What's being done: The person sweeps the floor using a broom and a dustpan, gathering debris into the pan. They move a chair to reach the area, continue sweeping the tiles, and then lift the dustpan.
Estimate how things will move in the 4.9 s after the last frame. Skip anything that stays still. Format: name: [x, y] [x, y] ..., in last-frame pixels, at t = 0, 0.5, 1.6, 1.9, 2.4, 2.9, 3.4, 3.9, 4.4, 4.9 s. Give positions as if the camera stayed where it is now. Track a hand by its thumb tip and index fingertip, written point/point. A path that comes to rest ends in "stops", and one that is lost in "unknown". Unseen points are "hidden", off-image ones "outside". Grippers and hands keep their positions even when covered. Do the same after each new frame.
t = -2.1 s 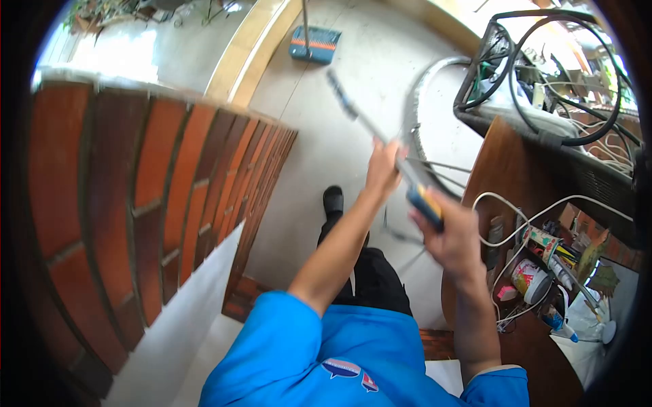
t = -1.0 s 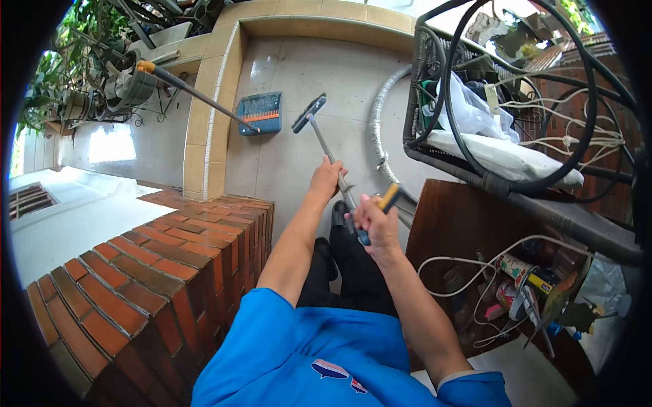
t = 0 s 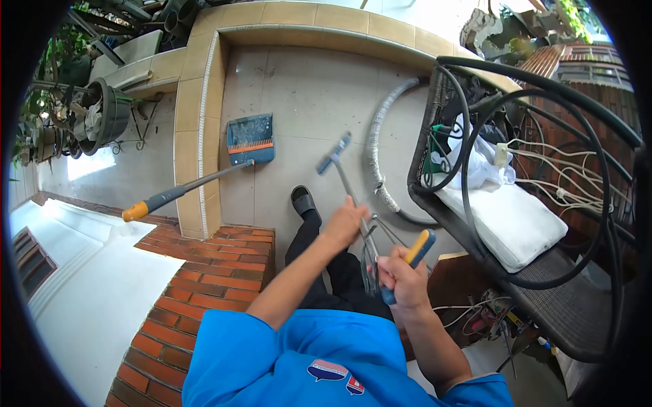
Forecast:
blue broom with metal shaft and yellow grip: [346, 187] [308, 116] [364, 119] [402, 108] [391, 94] [357, 106] [392, 99] [360, 87] [319, 78] [290, 68]
blue and orange long-handled dustpan: [251, 141] [251, 141] [251, 141] [251, 141] [256, 151] [265, 151] [265, 148] stops
left hand: [366, 217]/[362, 215] [331, 133]/[327, 134] [364, 166]/[361, 143] [227, 177]/[201, 196] [216, 170]/[214, 174] [226, 164]/[225, 169] [226, 161]/[226, 167] [226, 161]/[224, 166] [221, 158]/[219, 163] [215, 161]/[213, 167]
right hand: [381, 252]/[395, 266] [312, 151]/[332, 162] [384, 171]/[385, 172] [419, 155]/[421, 142] [399, 124]/[400, 122] [379, 159]/[383, 151] [396, 126]/[397, 126] [374, 115]/[376, 113] [340, 102]/[341, 96] [308, 89]/[311, 85]

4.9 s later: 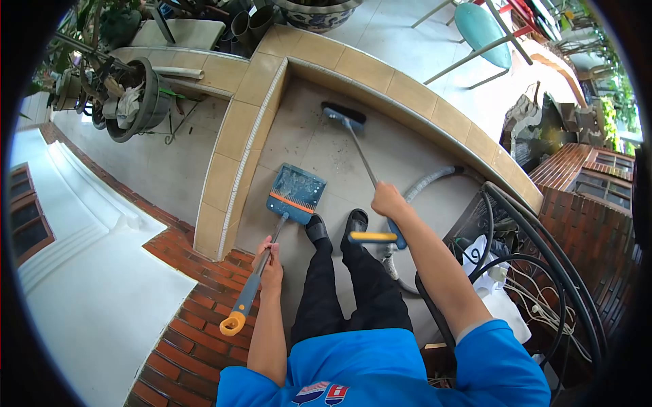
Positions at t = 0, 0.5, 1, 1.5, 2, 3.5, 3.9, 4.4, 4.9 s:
blue broom with metal shaft and yellow grip: [368, 168] [348, 174] [330, 164] [322, 177] [384, 186] [351, 215] [336, 240] [319, 238] [322, 181]
blue and orange long-handled dustpan: [295, 194] [285, 193] [276, 195] [270, 194] [284, 193] [278, 220] [273, 222] [268, 226] [263, 228]
left hand: [277, 244]/[272, 245] [276, 241]/[271, 242] [267, 243]/[264, 244] [266, 240]/[262, 242] [282, 243]/[275, 246] [273, 267]/[268, 269] [267, 274]/[263, 275] [263, 270]/[260, 272] [259, 282]/[255, 280]
right hand: [379, 200]/[381, 193] [362, 204]/[364, 200] [344, 192]/[346, 186] [335, 204]/[339, 195] [397, 223]/[400, 218] [364, 247]/[365, 239] [364, 281]/[368, 273] [343, 270]/[348, 257] [339, 212]/[341, 200]

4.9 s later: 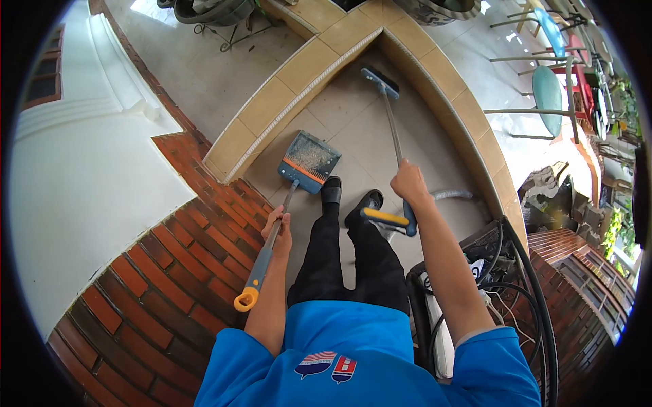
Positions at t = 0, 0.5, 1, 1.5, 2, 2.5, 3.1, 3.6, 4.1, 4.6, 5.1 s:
blue broom with metal shaft and yellow grip: [396, 142] [368, 179] [367, 162] [406, 117] [392, 103] [390, 104] [518, 141] [495, 136] [489, 107] [485, 124] [351, 120]
blue and orange long-handled dustpan: [308, 163] [297, 156] [302, 151] [304, 146] [305, 143] [304, 142] [320, 136] [421, 75] [435, 63] [372, 131] [317, 198]
left hand: [288, 214]/[283, 211] [278, 204]/[273, 201] [281, 204]/[277, 199] [282, 205]/[278, 208] [281, 204]/[277, 209] [282, 203]/[278, 204] [295, 192]/[288, 193] [402, 106]/[392, 101] [422, 98]/[411, 97] [361, 211]/[357, 214] [314, 277]/[312, 273]
right hand: [400, 176]/[404, 168] [392, 225]/[395, 202] [380, 203]/[384, 192] [410, 147]/[412, 145] [393, 134]/[397, 134] [395, 133]/[396, 129] [517, 188]/[516, 183] [521, 194]/[518, 176] [521, 159]/[514, 141] [535, 203]/[526, 192] [390, 118]/[392, 124]

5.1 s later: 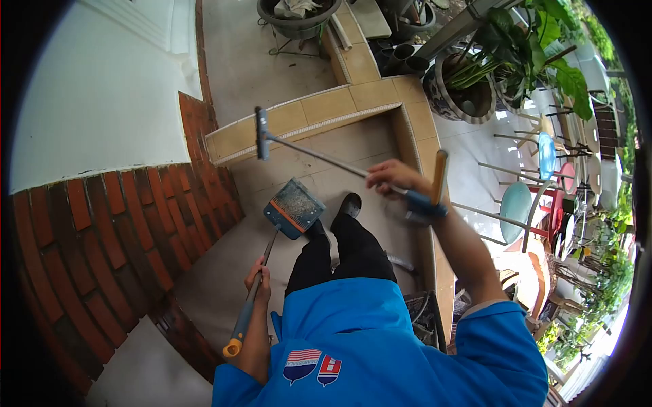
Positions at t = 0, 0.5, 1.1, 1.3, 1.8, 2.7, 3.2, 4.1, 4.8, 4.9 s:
blue broom with metal shaft and yellow grip: [346, 168] [412, 157] [263, 226] [280, 204] [263, 233] [286, 193] [301, 213] [310, 224] [305, 252] [302, 252]
blue and orange long-handled dustpan: [293, 210] [273, 207] [255, 243] [252, 244] [247, 245] [252, 238] [264, 234] [264, 243] [255, 262] [254, 262]
left hand: [266, 267]/[265, 265] [252, 278]/[252, 273] [251, 306]/[254, 309] [249, 310]/[252, 312] [249, 312]/[250, 313] [245, 308]/[247, 309] [247, 305]/[249, 309] [244, 318]/[247, 321] [235, 343]/[232, 340] [236, 342]/[233, 339]
right hand: [371, 177]/[370, 181] [441, 188]/[440, 192] [280, 240]/[282, 243] [299, 214]/[301, 218] [285, 249]/[288, 253] [304, 201]/[307, 206] [326, 237]/[330, 242] [333, 248]/[331, 249] [330, 268]/[331, 270] [323, 262]/[325, 264]

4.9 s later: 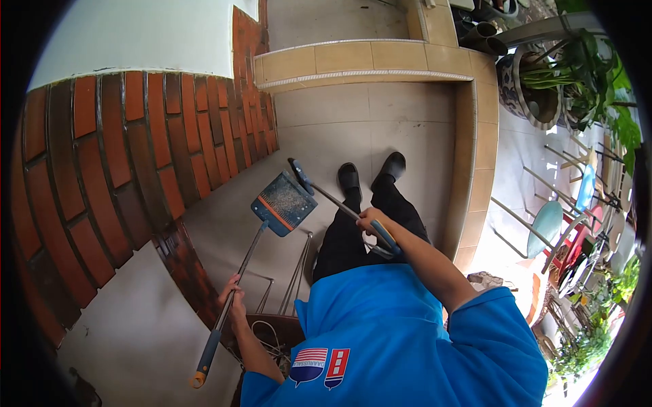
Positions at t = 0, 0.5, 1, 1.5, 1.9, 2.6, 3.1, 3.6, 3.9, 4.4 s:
blue broom with metal shaft and yellow grip: [340, 205] [361, 182] [353, 177] [405, 175] [454, 192] [473, 202] [471, 187] [477, 181] [447, 172] [467, 180]
blue and orange long-handled dustpan: [283, 205] [266, 210] [264, 225] [288, 192] [353, 127] [384, 118] [381, 144] [402, 128] stops
left hand: [240, 295]/[237, 290] [237, 295]/[235, 291] [237, 294]/[237, 292] [239, 279]/[238, 274] [262, 250]/[258, 245] [251, 236]/[248, 228] [321, 194]/[322, 191] [359, 161]/[358, 158] [366, 162]/[365, 159] [366, 158]/[363, 158]
right hand: [362, 221]/[363, 224] [393, 223]/[394, 227] [372, 193]/[374, 198] [429, 217]/[428, 222] [459, 243]/[462, 246] [472, 247]/[474, 250] [468, 224]/[468, 227] [473, 202]/[473, 203] [442, 193]/[442, 193] [465, 205]/[466, 205]

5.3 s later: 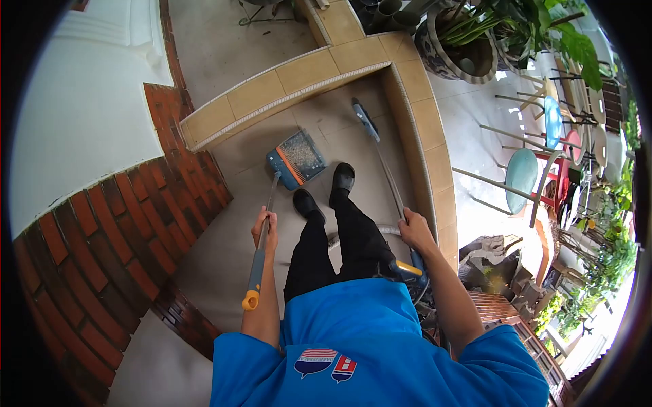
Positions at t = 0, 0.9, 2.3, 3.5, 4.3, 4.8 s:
blue broom with metal shaft and yellow grip: [391, 184] [327, 201] [309, 206] [265, 184] [277, 209] [244, 206]
blue and orange long-handled dustpan: [295, 161] [286, 170] [253, 197] [246, 235] [320, 257] [309, 217]
left hand: [273, 213]/[272, 216] [270, 214]/[269, 217] [235, 258]/[236, 257] [274, 303]/[274, 301] [390, 279]/[389, 278] [468, 232]/[463, 229]
right hand: [401, 220]/[404, 218] [336, 231]/[342, 226] [333, 239]/[337, 232] [319, 188]/[309, 178] [306, 177]/[308, 169] [244, 169]/[240, 157]

